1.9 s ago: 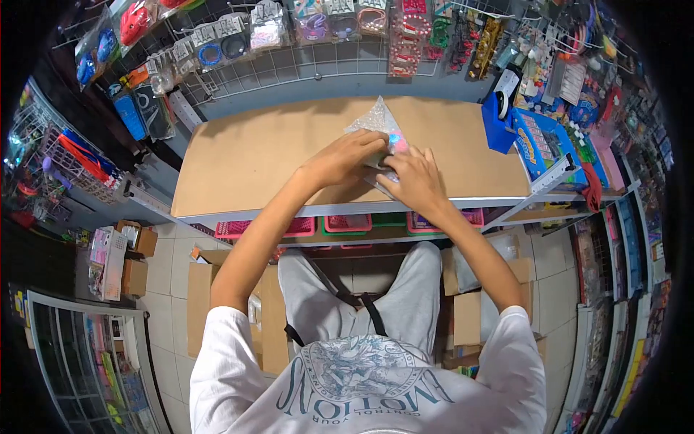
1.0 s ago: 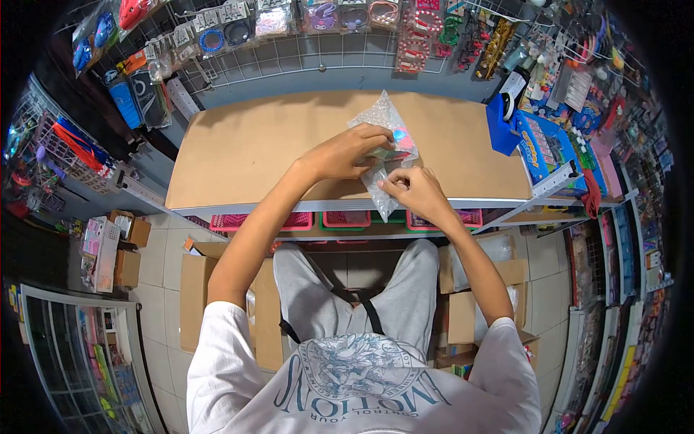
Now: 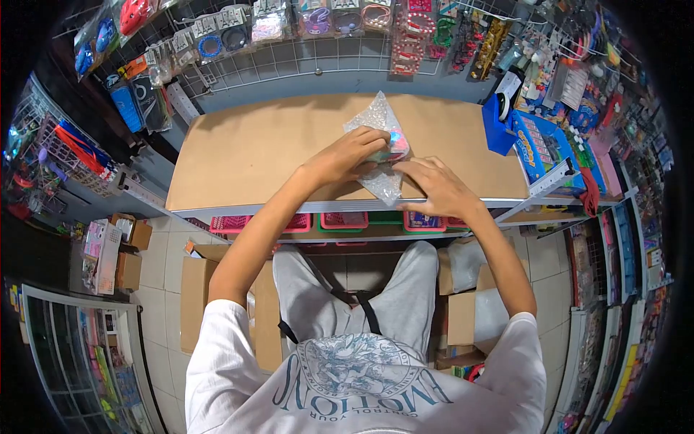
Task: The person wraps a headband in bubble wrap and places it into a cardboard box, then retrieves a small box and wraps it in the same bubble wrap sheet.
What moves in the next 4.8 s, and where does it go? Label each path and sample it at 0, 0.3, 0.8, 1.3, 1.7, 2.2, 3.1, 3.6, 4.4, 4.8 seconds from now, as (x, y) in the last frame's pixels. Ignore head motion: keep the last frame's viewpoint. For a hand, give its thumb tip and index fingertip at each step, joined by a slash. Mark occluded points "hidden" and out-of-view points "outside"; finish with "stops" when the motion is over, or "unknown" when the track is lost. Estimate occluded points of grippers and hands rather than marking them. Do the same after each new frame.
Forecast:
pastel multicolored packet: (391, 146) (394, 146) (393, 144) (391, 143) (391, 144) (390, 143) (385, 142) (383, 142) (381, 140) (375, 155)
clear bubble wrap sheet: (383, 149) (383, 147) (381, 135) (379, 130) (381, 132) (382, 133) (380, 139) (380, 137) (379, 130) (383, 150)
left hand: (373, 168)/(387, 149) (373, 169)/(387, 148) (373, 168)/(391, 146) (376, 162)/(387, 145) (383, 153)/(386, 141) (383, 138)/(382, 132) (381, 128)/(374, 112) (373, 119)/(364, 111) (376, 149)/(366, 134) (361, 151)/(362, 131)
right hand: (402, 202)/(397, 169) (396, 198)/(380, 169) (396, 174)/(383, 158) (398, 161)/(401, 133) (406, 161)/(405, 149) (401, 151)/(403, 145) (389, 138)/(399, 123) (389, 141)/(387, 124) (386, 141)/(396, 116) (374, 164)/(388, 146)

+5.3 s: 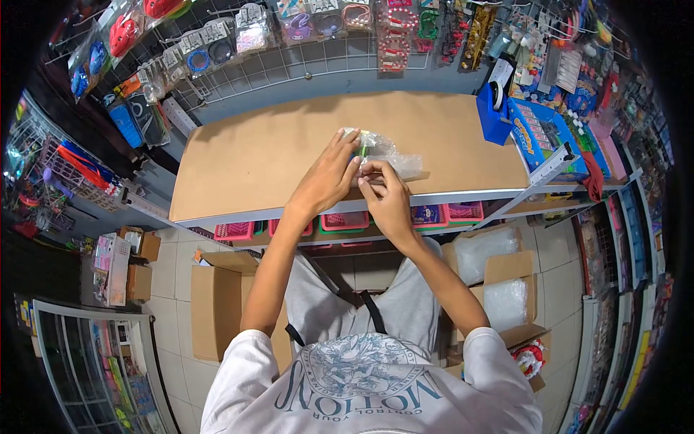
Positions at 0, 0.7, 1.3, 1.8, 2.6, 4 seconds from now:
clear bubble wrap sheet: (377, 155) (371, 157) (363, 159) (361, 157) (355, 150) (353, 153)
left hand: (359, 162)/(356, 141) (363, 172)/(360, 136) (349, 173)/(358, 136) (344, 173)/(361, 129) (353, 168)/(357, 140) (345, 158)/(347, 139)
right hand: (360, 181)/(365, 167) (387, 156)/(387, 136) (388, 158)/(377, 151) (393, 169)/(376, 155) (373, 153)/(376, 145) (356, 144)/(358, 141)

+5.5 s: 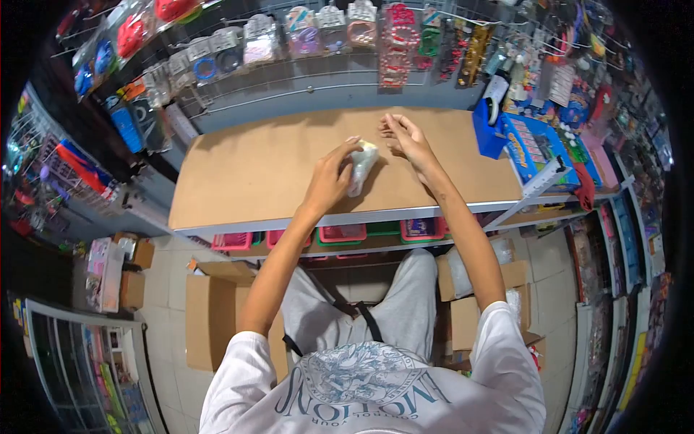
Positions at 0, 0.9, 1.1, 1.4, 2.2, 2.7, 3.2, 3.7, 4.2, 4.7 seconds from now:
right hand: (383, 122)/(381, 121) (497, 129)/(498, 133) (499, 126)/(500, 130) (498, 129)/(498, 132) (501, 139)/(498, 140) (499, 139)/(495, 137) (475, 153)/(474, 151) (366, 150)/(362, 147) (358, 157)/(356, 150) (361, 155)/(359, 150)

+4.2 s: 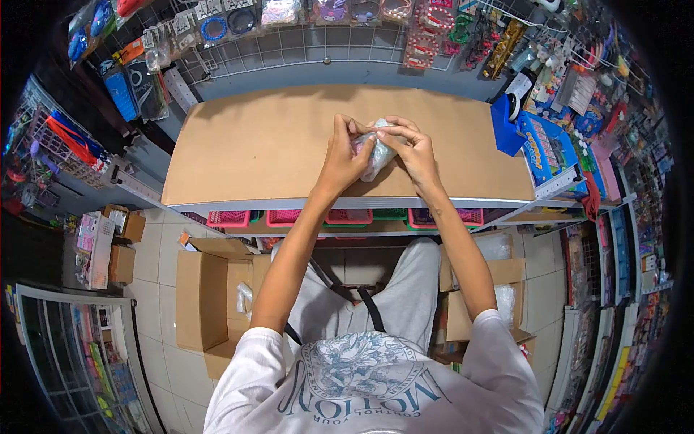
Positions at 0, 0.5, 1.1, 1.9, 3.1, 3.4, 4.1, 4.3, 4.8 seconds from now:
pastel multicolored packet: (375, 150) (375, 149) (376, 149) (371, 146) (230, 313) (234, 311) (250, 279) stops
clear bubble wrap sheet: (376, 151) (376, 150) (377, 150) (371, 146) (230, 313) (234, 311) (250, 279) stops
left hand: (373, 137)/(353, 130) (373, 137)/(353, 131) (372, 138)/(357, 130) (361, 152)/(362, 137) (226, 317)/(227, 311) (230, 314)/(233, 311) (249, 288)/(242, 299) (253, 289)/(251, 294) (261, 285)/(251, 279)
right hand: (379, 138)/(378, 130) (382, 136)/(380, 130) (379, 129)/(395, 117) (400, 149)/(397, 118) (342, 166)/(341, 153) (339, 166)/(340, 156) (343, 161)/(345, 154) (344, 161)/(346, 153) (336, 165)/(345, 157)

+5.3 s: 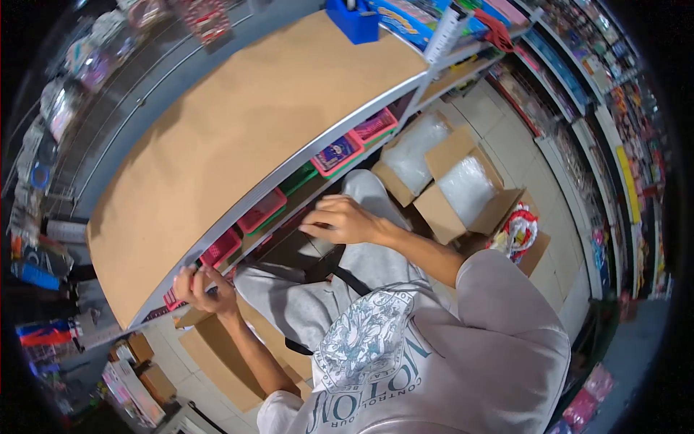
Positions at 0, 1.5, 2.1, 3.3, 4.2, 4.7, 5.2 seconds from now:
small rainbow-colored eraser box: hidden (467, 267) (470, 266) (473, 270) (491, 275) (442, 125) (389, 63)
left hand: (202, 264)/(198, 267) (260, 189)/(241, 147) (259, 186)/(240, 147) (260, 190)/(239, 147) (261, 191)/(237, 147) (263, 194)/(237, 150) (266, 194)/(237, 151)
right hand: (306, 232)/(309, 226) (466, 266)/(465, 267) (472, 254)/(469, 255) (480, 259)/(474, 256) (505, 277)/(497, 271) (464, 129)/(454, 119) (400, 62)/(413, 59)

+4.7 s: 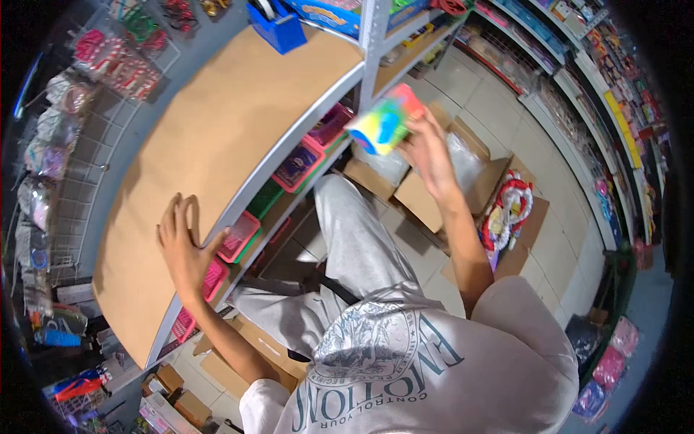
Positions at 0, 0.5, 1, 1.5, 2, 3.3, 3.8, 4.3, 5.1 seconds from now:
small rainbow-colored eraser box: (384, 120) (313, 67) (315, 66) (315, 66) (315, 66) (315, 66) (315, 66) (315, 66) (308, 68)
clear bubble wrap sheet: (463, 163) (463, 163) (463, 163) (449, 160) (448, 160) (227, 269) (115, 208) (163, 207) (171, 200)
left hand: (224, 232)/(189, 199) (225, 232)/(188, 199) (222, 231)/(189, 198) (222, 231)/(189, 196) (223, 231)/(189, 196) (208, 233)/(198, 202) (107, 267)/(97, 259) (218, 264)/(200, 238) (180, 235)/(154, 225)
right hand: (411, 118)/(402, 107) (325, 63)/(344, 53) (427, 177)/(427, 175) (423, 179)/(433, 178) (436, 173)/(440, 176) (266, 199)/(254, 179) (154, 154)/(135, 153) (233, 163)/(203, 170) (320, 78)/(300, 53)

